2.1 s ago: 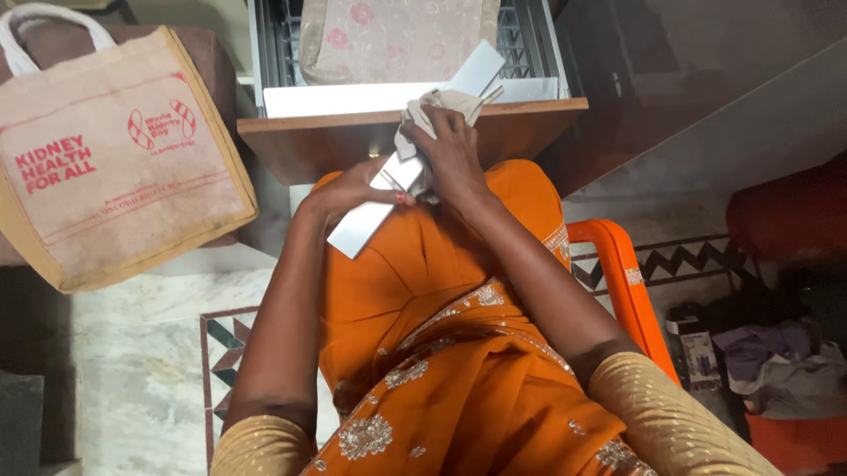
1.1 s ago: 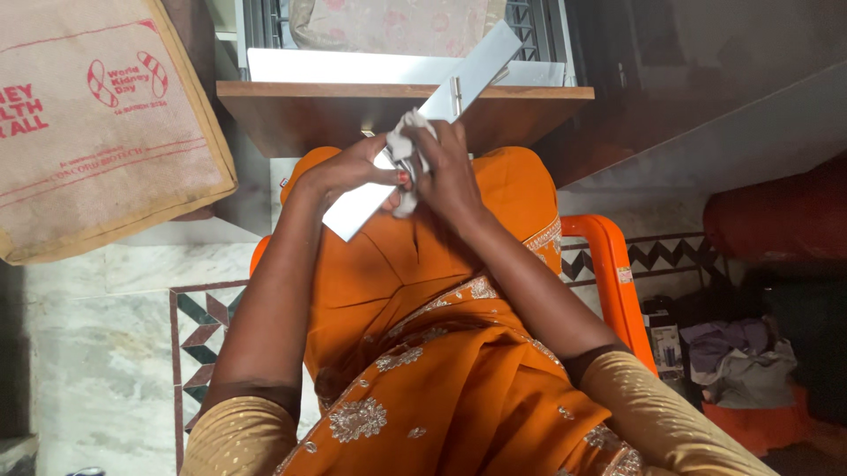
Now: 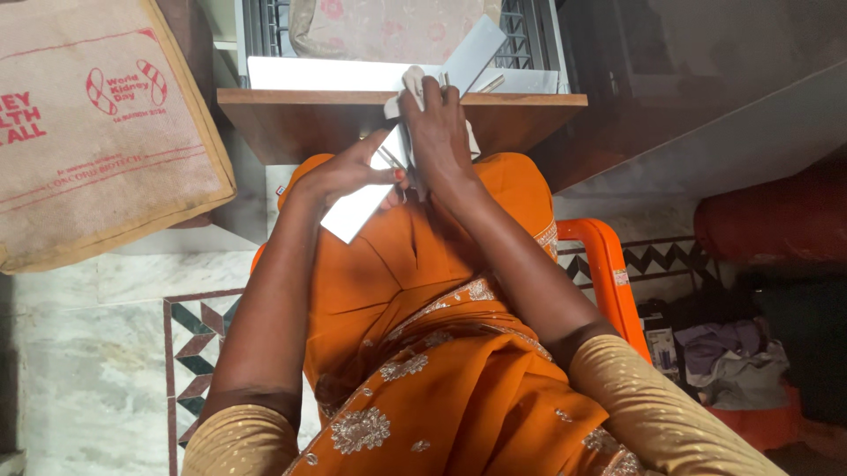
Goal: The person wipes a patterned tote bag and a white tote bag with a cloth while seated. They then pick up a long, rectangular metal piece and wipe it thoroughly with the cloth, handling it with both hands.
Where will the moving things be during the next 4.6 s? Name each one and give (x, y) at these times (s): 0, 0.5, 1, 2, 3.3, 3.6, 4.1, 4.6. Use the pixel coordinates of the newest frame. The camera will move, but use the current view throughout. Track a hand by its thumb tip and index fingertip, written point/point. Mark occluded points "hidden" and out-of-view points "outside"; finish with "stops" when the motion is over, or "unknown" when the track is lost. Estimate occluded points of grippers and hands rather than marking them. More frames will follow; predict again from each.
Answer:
long silver metal strip: (414, 128) (411, 132) (411, 134) (413, 133) (416, 137) (418, 138) (419, 107) (482, 80)
white wiping cloth: (421, 106) (440, 152) (453, 123) (445, 109) (473, 100) (477, 111) (466, 110) (407, 124)
left hand: (406, 177)/(406, 133) (405, 177)/(410, 144) (401, 181)/(407, 155) (399, 180)/(406, 152) (401, 184)/(405, 158) (400, 186)/(405, 167) (409, 168)/(406, 137) (403, 170)/(397, 133)
right hand: (415, 129)/(406, 92) (453, 156)/(444, 128) (475, 119)/(452, 89) (448, 97)/(439, 72) (483, 69)/(474, 37) (494, 87)/(477, 49) (481, 95)/(483, 60) (426, 151)/(398, 106)

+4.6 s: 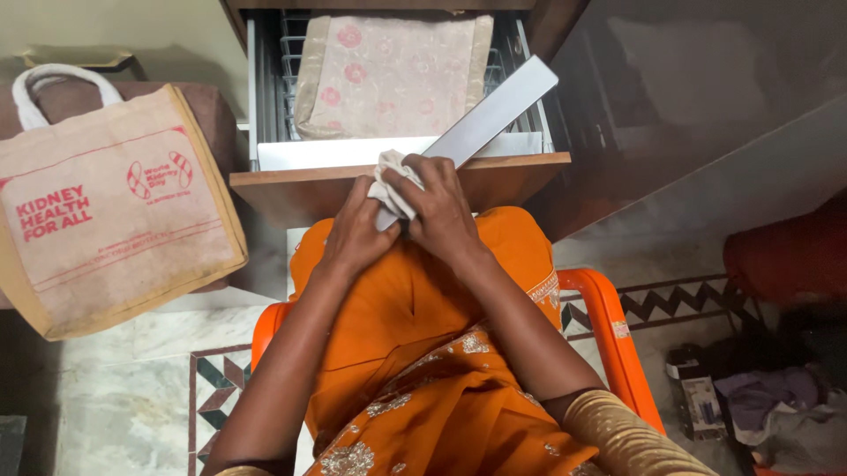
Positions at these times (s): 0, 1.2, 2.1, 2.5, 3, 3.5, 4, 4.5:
long silver metal strip: (463, 140) (453, 161) (449, 165) stops
white wiping cloth: (393, 185) (409, 186) (452, 176) (402, 202) (494, 150) (482, 159) (491, 156) (409, 218)
right hand: (414, 207)/(384, 171) (409, 197)/(407, 166) (465, 179)/(458, 128) (408, 211)/(397, 171) (511, 142)/(500, 105) (492, 149)/(488, 127) (503, 137)/(506, 114) (424, 215)/(411, 185)

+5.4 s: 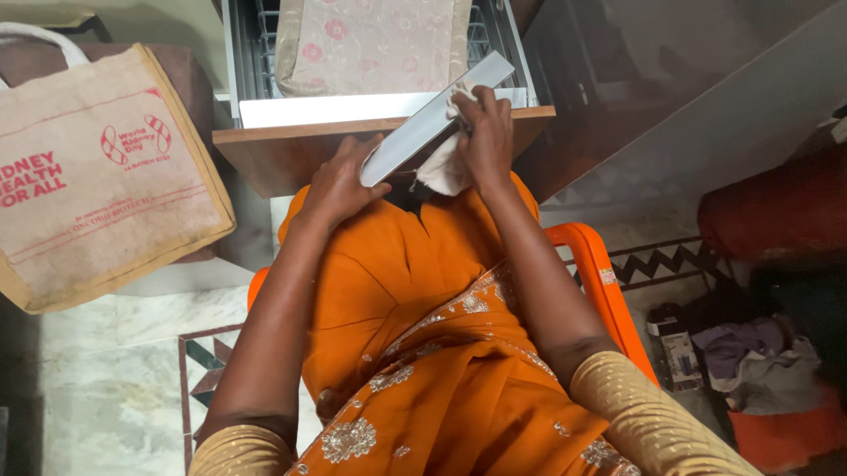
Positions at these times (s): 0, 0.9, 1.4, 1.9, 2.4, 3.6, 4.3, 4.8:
long silver metal strip: (435, 119) (409, 119) (425, 123) (420, 126) (431, 121) (427, 117) (414, 116) (414, 117)
white wiping cloth: (449, 148) (415, 151) (331, 185) (442, 145) (369, 160) (389, 169) (325, 192) (322, 200)
left hand: (389, 191)/(379, 133) (326, 130)/(339, 167) (314, 133)/(333, 164) (335, 143)/(335, 168) (339, 143)/(340, 162) (332, 134)/(333, 158) (285, 116)/(323, 146) (288, 114)/(328, 141)
right hand: (470, 131)/(452, 99) (435, 144)/(417, 107) (338, 216)/(313, 182) (460, 121)/(453, 85) (371, 173)/(360, 134) (408, 145)/(396, 108) (319, 194)/(307, 149) (327, 214)/(306, 188)

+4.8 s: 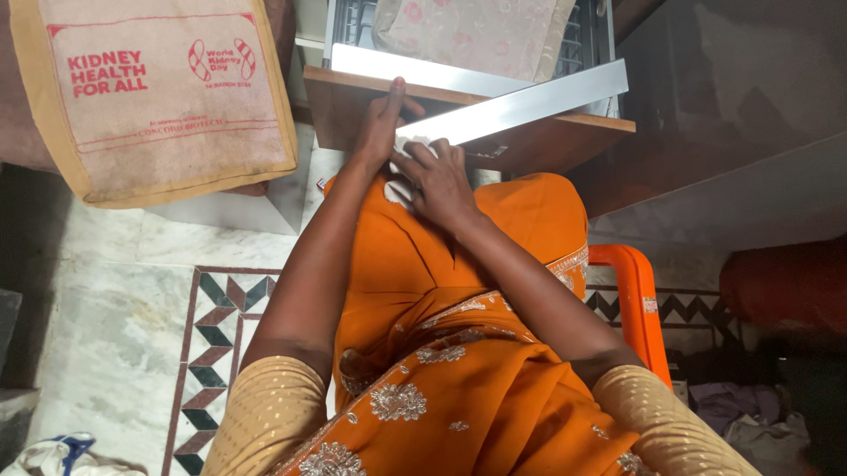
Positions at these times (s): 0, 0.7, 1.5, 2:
white wiping cloth: (404, 169) (443, 164) (549, 147) (577, 139)
left hand: (396, 80)/(416, 116) (416, 100)/(403, 127) (421, 103)/(410, 130) (421, 103)/(410, 134)
right hand: (404, 184)/(392, 155) (454, 173)/(442, 133) (570, 128)/(566, 101) (601, 119)/(603, 90)

